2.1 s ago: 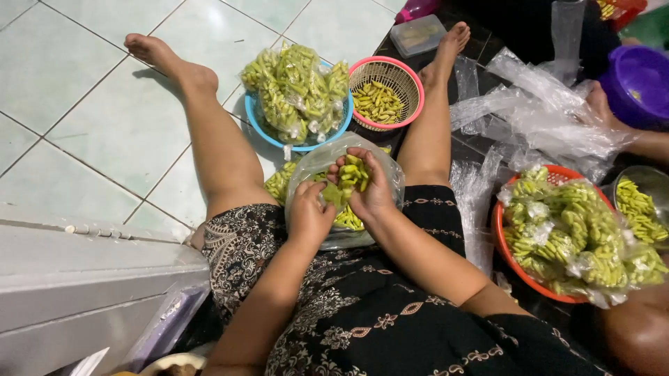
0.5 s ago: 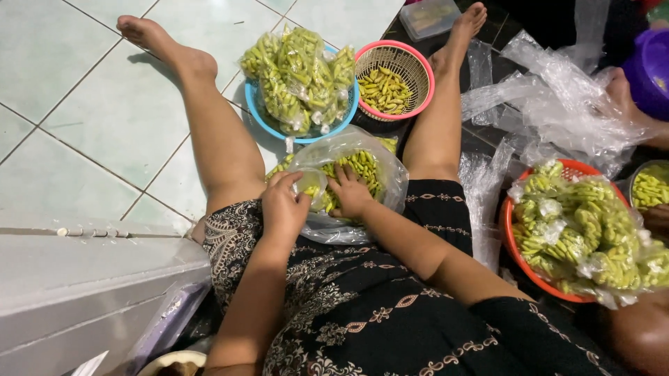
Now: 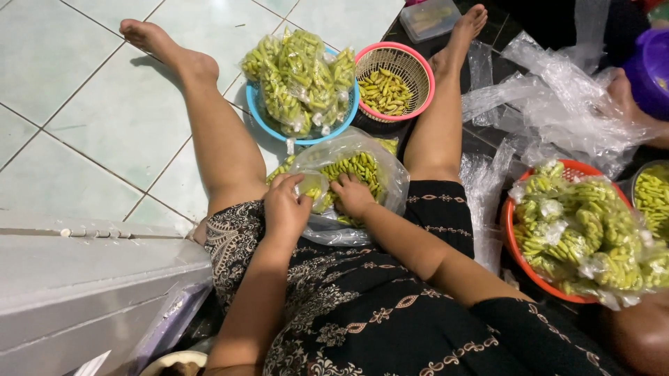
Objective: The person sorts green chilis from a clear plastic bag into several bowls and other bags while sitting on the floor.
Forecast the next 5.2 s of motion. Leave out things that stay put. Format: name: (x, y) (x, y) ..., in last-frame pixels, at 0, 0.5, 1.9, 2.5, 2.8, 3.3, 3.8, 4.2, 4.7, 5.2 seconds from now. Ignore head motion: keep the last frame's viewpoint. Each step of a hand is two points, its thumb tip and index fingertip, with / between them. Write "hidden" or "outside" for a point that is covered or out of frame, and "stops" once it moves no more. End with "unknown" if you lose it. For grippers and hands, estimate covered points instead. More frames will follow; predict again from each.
small clear plastic bag of chilis: (313, 189) (316, 190) (336, 191) (327, 186) (333, 195) (334, 183) (344, 167) (346, 175) (345, 184) (347, 188)
left hand: (119, 43)/(130, 33) (119, 50)/(132, 37) (122, 41)/(129, 37) (119, 54)/(136, 34) (129, 40)/(132, 37) (324, 181)/(318, 178) (330, 173)/(324, 172) (330, 175)/(324, 173) (329, 179)/(326, 178) (328, 181)/(325, 179)
right hand: (339, 202)/(334, 185) (348, 177)/(346, 170) (360, 160)/(352, 172) (337, 191)/(336, 179) (342, 185)/(341, 182) (351, 169)/(349, 158) (368, 157)/(365, 152) (368, 159)/(368, 149) (362, 179)/(364, 163) (342, 212)/(342, 152)

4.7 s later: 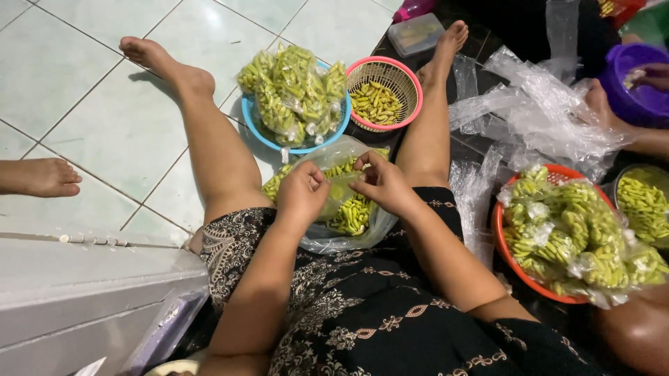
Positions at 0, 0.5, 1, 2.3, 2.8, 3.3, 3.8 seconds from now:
small clear plastic bag of chilis: (339, 190) (341, 194) (328, 189) (357, 229) (340, 199) (365, 201) (318, 189)
left hand: (323, 185)/(320, 184) (322, 187)/(319, 185) (294, 158)/(288, 162) (119, 58)/(132, 55) (126, 63)/(140, 60) (385, 163)/(374, 163) (322, 142)/(318, 147)
right hand: (355, 185)/(357, 169) (336, 218)/(336, 159) (343, 171)/(327, 168) (375, 198)/(357, 178) (409, 194)/(410, 183) (361, 136)/(357, 134) (313, 179)/(303, 183)

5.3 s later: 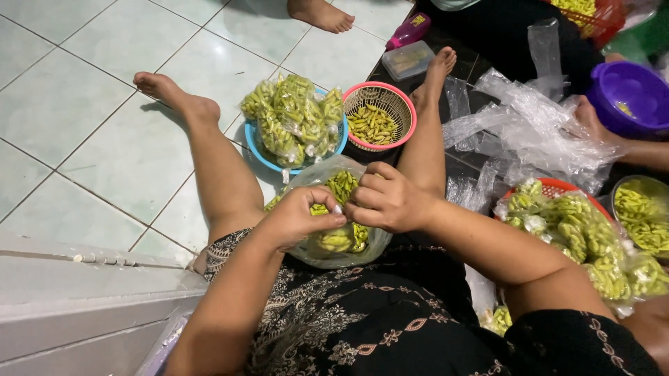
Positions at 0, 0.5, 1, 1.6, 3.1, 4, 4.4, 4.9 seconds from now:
small clear plastic bag of chilis: (337, 230) (336, 222) (338, 225) (336, 226) (345, 236) (343, 225) (374, 110) (317, 121)
large clear plastic bag of loose chilis: (338, 209) (338, 209) (338, 209) (338, 209) (338, 209) (338, 209) (336, 201) (330, 197)
left hand: (344, 226)/(337, 221) (344, 218)/(338, 213) (354, 223)/(349, 216) (344, 212)/(337, 210) (338, 228)/(344, 223) (354, 219)/(351, 204) (293, 201)/(284, 192) (297, 203)/(295, 196)
right hand: (346, 208)/(350, 207) (394, 226)/(354, 177) (349, 229)/(337, 202) (350, 217)/(353, 206) (348, 224)/(348, 230) (354, 206)/(358, 210) (383, 84)/(379, 82) (342, 87)/(339, 91)

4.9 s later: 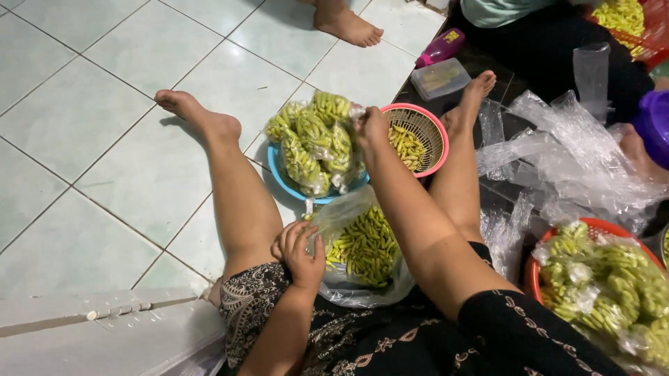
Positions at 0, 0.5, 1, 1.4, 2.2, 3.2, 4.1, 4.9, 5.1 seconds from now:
small clear plastic bag of chilis: (343, 141) (354, 121) stops
large clear plastic bag of loose chilis: (361, 245) (363, 246) (363, 243) (367, 237) (360, 237) (362, 241) (373, 241) (367, 230) (367, 230)
left hand: (321, 234)/(319, 228) (335, 243)/(302, 215) (311, 239)/(310, 235) (304, 223)/(305, 219) (301, 259)/(293, 228) (314, 237)/(312, 226) (323, 250)/(312, 228) (377, 245)/(371, 238) (406, 269)/(399, 266)
right hand: (370, 106)/(368, 111) (412, 158)/(405, 159) (411, 205)/(410, 195) (431, 199)/(431, 188) (372, 226)/(382, 212) (369, 220)/(377, 211) (364, 304)/(351, 280) (558, 259)/(560, 251) (499, 259)/(502, 251)

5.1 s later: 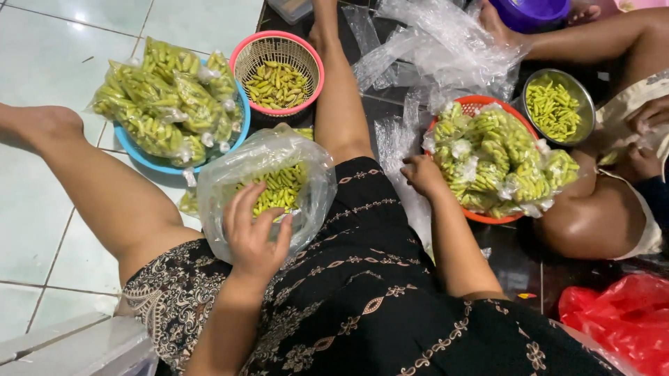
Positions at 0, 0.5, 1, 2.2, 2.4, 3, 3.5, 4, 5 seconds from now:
small empty clear plastic bag: hidden (399, 166) (421, 156) (264, 198) (266, 204) (265, 205) (274, 200) (283, 210) (277, 216)
left hand: (288, 212)/(281, 212) (299, 218)/(293, 217) (314, 224)/(307, 217) (276, 235)/(267, 228) (274, 236)/(269, 237) (275, 240)/(267, 241) (274, 224)/(269, 225) (274, 221)/(273, 219) (271, 215)/(264, 213)
right hand: (403, 170)/(405, 161) (408, 171)/(407, 168) (464, 132)/(466, 129) (289, 223)/(294, 211) (291, 214)/(295, 211) (285, 225)/(289, 215) (287, 215)/(298, 216) (291, 210)/(291, 201) (287, 214)/(291, 200)

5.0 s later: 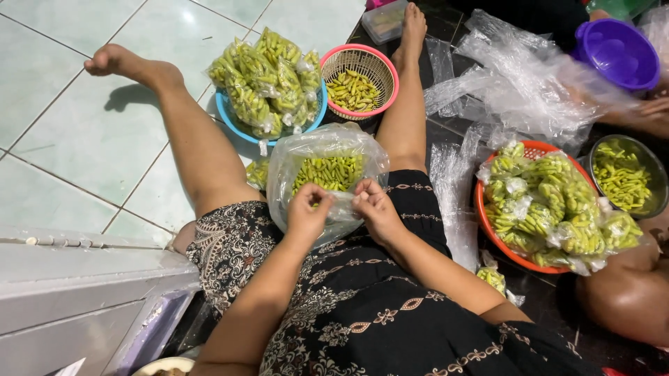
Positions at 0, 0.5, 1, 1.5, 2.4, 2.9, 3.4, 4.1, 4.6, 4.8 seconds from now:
small empty clear plastic bag: (341, 203) (340, 186) (340, 193) (323, 197) (325, 216) (325, 215) (305, 165) (299, 187) (283, 186) (279, 186)
handful of green chilis: hidden hidden hidden hidden hidden hidden hidden hidden (319, 158) (329, 171)
left hand: (334, 201)/(329, 197) (336, 206)/(327, 204) (327, 204)/(338, 206) (313, 207)/(318, 191) (308, 222)/(317, 204) (309, 222)/(318, 205) (315, 153)/(317, 131) (281, 201)/(292, 191) (266, 204)/(276, 189) (259, 200)/(264, 178)
right hand: (351, 203)/(357, 191) (354, 191)/(357, 181) (354, 196)/(355, 179) (336, 222)/(324, 209) (318, 204)/(318, 177) (325, 171)/(324, 161) (313, 198)/(318, 176) (322, 159)/(319, 153) (320, 138)/(320, 142) (329, 152)/(324, 156)

